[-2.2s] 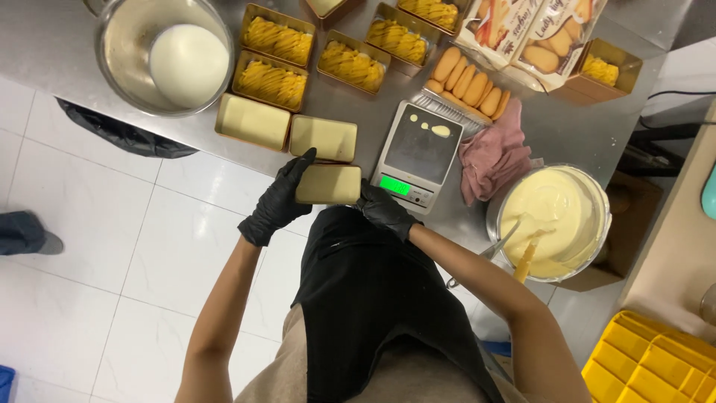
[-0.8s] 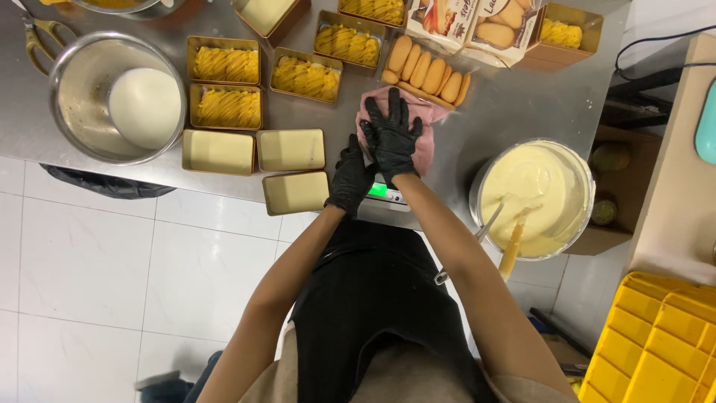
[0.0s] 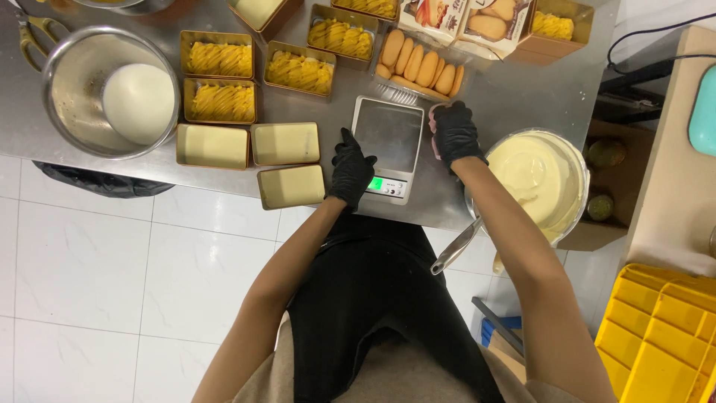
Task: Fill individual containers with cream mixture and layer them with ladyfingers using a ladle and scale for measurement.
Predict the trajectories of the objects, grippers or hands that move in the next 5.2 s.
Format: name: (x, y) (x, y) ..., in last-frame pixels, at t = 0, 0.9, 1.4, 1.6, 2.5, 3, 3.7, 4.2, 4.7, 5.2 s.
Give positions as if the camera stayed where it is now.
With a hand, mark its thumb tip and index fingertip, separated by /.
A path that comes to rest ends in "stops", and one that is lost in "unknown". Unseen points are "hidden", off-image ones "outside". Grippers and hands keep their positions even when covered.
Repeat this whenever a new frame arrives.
pink cloth: (440, 125) (463, 125) (457, 144) stops
gold tin with mango slices: (300, 71) (300, 71) (300, 71) (300, 71) (300, 71) (293, 63) (394, 154) (401, 160) stops
yellow-handled spatula: (498, 263) (498, 263) (498, 263) (498, 263) (498, 263) (498, 263) (498, 263) (498, 263) (537, 278) (539, 271)
left hand: (374, 161)/(340, 128) (283, 144)/(277, 128) (261, 202)/(260, 199) (258, 205)/(252, 197) (263, 191)/(262, 193) (309, 200)/(313, 191) (351, 196)/(342, 171) (354, 236)/(350, 234) (398, 204)/(408, 215) (388, 199)/(403, 215)
right hand: (434, 112)/(432, 119) (442, 148)/(452, 135) (317, 195)/(325, 198) (316, 193)/(327, 195) (329, 131)/(336, 141) (329, 84)/(336, 89) (429, 179)/(426, 180) (501, 281)/(496, 302) (502, 279)/(495, 281) (497, 268)/(485, 269)

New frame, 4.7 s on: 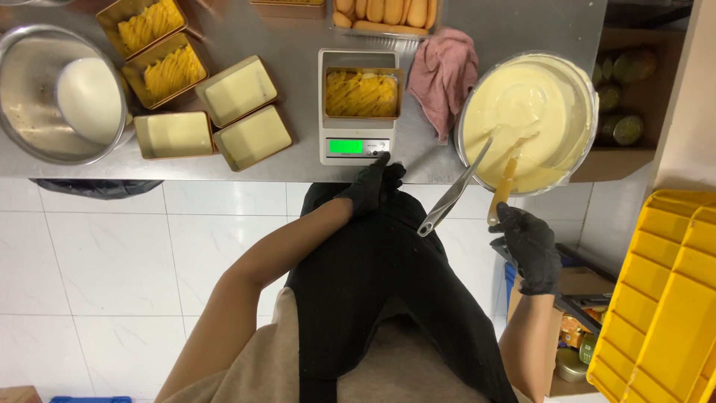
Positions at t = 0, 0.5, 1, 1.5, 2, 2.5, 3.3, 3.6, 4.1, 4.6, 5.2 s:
steel ladle: (465, 179) (465, 179) (465, 179) (465, 179) (459, 174) (457, 131) (473, 136) (482, 128) (483, 124) (499, 130) (516, 136)
yellow-handled spatula: (505, 182) (504, 177) (507, 179) (535, 184) (546, 177) (580, 170) (571, 171) (559, 179) (547, 192) (611, 204) (556, 185)
left hand: (391, 157)/(404, 167) (380, 153)/(401, 168) (376, 155)/(397, 168) (418, 170)/(429, 191) (435, 170)/(449, 189) (429, 175)/(418, 170) (433, 150)/(429, 178) (447, 138)/(446, 166) (463, 140)/(456, 166) (482, 143)/(472, 173) (502, 143)/(493, 176)
right hand: (500, 209)/(496, 214) (494, 199)/(484, 204) (496, 196)/(480, 204) (542, 192)/(532, 194) (548, 193)/(541, 185) (574, 225)/(584, 199) (566, 217)/(576, 191) (557, 221)/(568, 194) (547, 247)/(550, 239) (588, 264)/(602, 243) (549, 220)/(562, 199)

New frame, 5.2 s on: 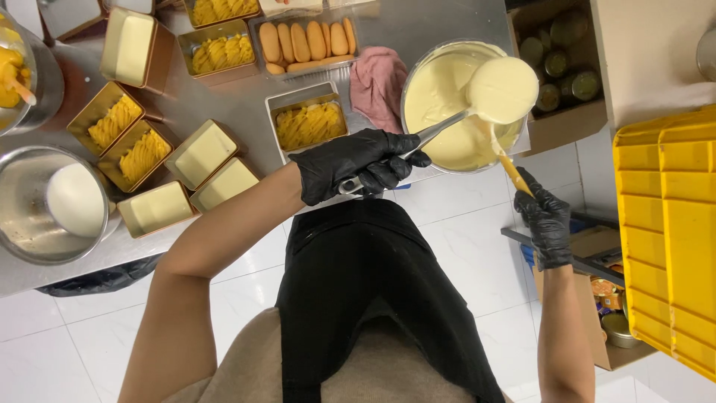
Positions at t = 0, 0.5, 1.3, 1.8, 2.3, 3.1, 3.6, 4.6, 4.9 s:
steel ladle: (441, 127) (427, 119) (330, 140) (220, 168) (226, 165) (220, 167) (210, 170) (195, 169) (198, 170)
yellow-handled spatula: (506, 161) (501, 178) (542, 106) (361, 109) (342, 110) (336, 122) (330, 126) (366, 122) (349, 124)
left hand: (418, 136)/(426, 168) (410, 134)/(417, 162) (303, 175)/(322, 203) (222, 210)/(238, 230) (234, 215)/(245, 230) (233, 219)/(244, 231) (232, 223)/(242, 233) (212, 219)/(233, 233) (211, 219)/(233, 233)
right hand: (517, 196)/(523, 173) (535, 233)/(536, 219) (534, 185)/(523, 162) (420, 148)/(403, 123) (408, 146)/(385, 113) (398, 151)/(378, 122) (392, 152)/(368, 123) (419, 157)/(408, 136) (391, 148)/(382, 138)

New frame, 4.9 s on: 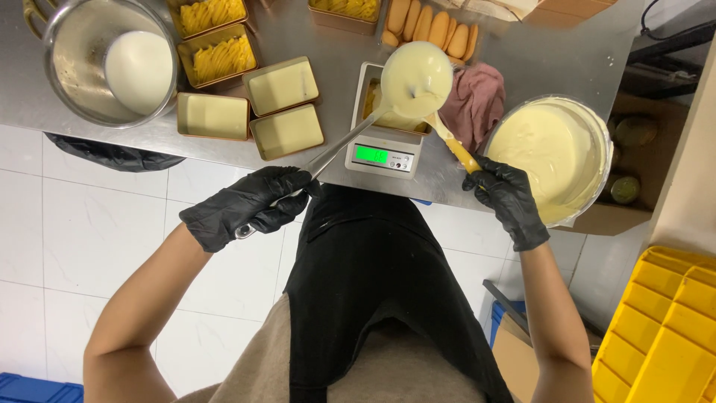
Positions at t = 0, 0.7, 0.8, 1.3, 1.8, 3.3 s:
gold tin with mango slices: (394, 112) (394, 112) (394, 112) (401, 118) (407, 147) (439, 170)
steel ladle: (356, 131) (510, 194) (513, 197) (488, 219) stops
yellow-handled spatula: (446, 135) (548, 225) (551, 227) (523, 259) stops
left hand: (302, 175)/(314, 196) (491, 218)/(486, 238) (494, 221)/(485, 236) (378, 147)/(358, 89) (380, 173)/(367, 133) (408, 188)/(401, 120)
right hand: (476, 175)/(469, 162) (568, 261)/(555, 255) (567, 261)/(556, 252) (525, 201)/(530, 174) (435, 161)/(429, 144) (486, 181)/(504, 120)

